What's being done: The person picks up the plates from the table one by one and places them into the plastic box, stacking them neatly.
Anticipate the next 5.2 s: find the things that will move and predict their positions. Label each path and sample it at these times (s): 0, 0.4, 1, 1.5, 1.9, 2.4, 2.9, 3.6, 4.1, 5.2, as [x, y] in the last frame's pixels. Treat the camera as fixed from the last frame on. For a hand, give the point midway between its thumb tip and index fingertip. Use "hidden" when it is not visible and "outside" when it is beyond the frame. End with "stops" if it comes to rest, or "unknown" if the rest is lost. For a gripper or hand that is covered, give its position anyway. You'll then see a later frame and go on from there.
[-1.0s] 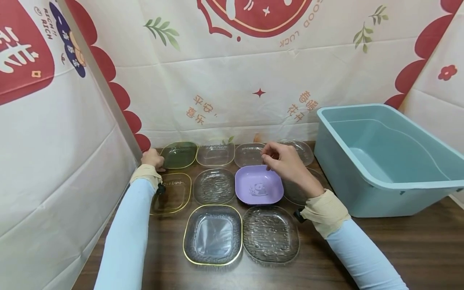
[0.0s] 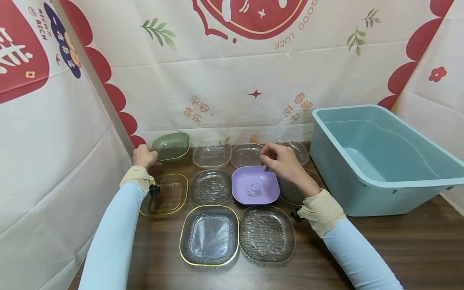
green translucent gold-rimmed plate: [170, 147] [186, 141] [222, 145] [245, 157] [253, 159] [252, 160] [255, 159] [259, 154] [266, 144] [335, 104]
left hand: [159, 157] [177, 150] [210, 150] [229, 160] [237, 162] [238, 166] [240, 163] [238, 156] [239, 158] [242, 161]
right hand: [268, 158] [269, 157] [269, 151] [273, 144] [275, 147] [276, 149] [279, 148] [284, 141] [292, 132] [360, 93]

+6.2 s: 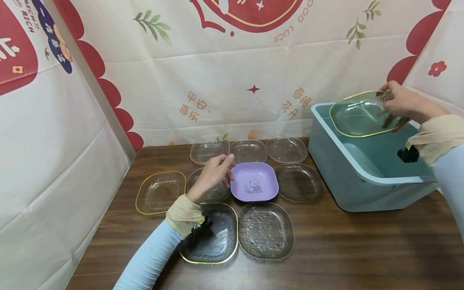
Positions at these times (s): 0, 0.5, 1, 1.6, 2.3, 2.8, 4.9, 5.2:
left hand: [242, 161] [243, 162] [245, 167] stops

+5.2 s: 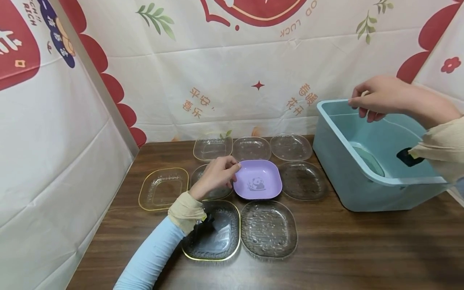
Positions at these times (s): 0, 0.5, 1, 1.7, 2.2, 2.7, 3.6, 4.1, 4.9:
clear gold-rimmed plate: [164, 188] [164, 188] [164, 188] [164, 188] [164, 188] [164, 188] [165, 189] [165, 186] [166, 174]
left hand: [248, 167] [246, 165] [245, 164] [238, 158] [203, 150] [172, 155] [160, 178] [161, 176] [158, 161]
right hand: [357, 107] [308, 136] [281, 156] [272, 164] [276, 161] [276, 161] [276, 163] stops

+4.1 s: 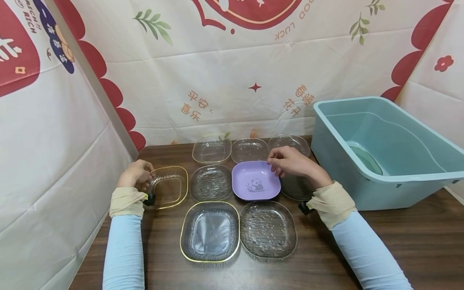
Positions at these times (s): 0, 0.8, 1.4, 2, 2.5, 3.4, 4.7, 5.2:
clear gold-rimmed plate: [164, 188] [165, 176] [180, 172] [198, 168] [221, 175] [244, 180] [261, 167] [274, 157]
left hand: [160, 179] [157, 164] [170, 159] [186, 158] [208, 163] [229, 167] [236, 155] [239, 159]
right hand: [276, 163] [277, 163] [276, 164] [275, 164] [269, 156] [264, 162] [275, 148] [290, 138]

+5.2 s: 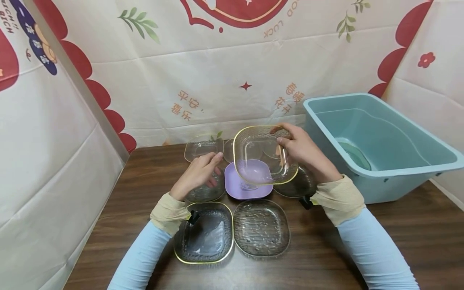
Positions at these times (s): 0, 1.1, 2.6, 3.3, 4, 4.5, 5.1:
clear gold-rimmed plate: [265, 155] [317, 114] [350, 131] [355, 146] [356, 150] stops
right hand: [281, 136] [337, 91] [367, 119] [360, 138] [361, 140] [363, 143] [356, 124]

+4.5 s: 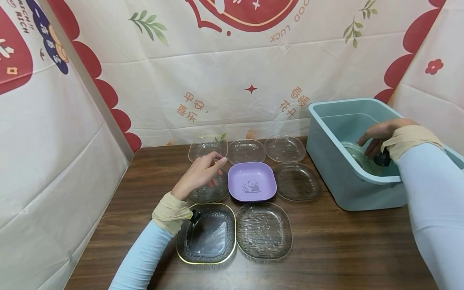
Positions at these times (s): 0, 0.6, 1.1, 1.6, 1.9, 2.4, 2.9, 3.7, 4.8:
left hand: [235, 160] [234, 162] [234, 162] [235, 163] [233, 162] [233, 162] [231, 159] [220, 152] [198, 145]
right hand: [369, 148] [362, 128] [362, 107] [338, 105] [320, 113] [285, 145] [270, 162] [270, 164] [266, 171]

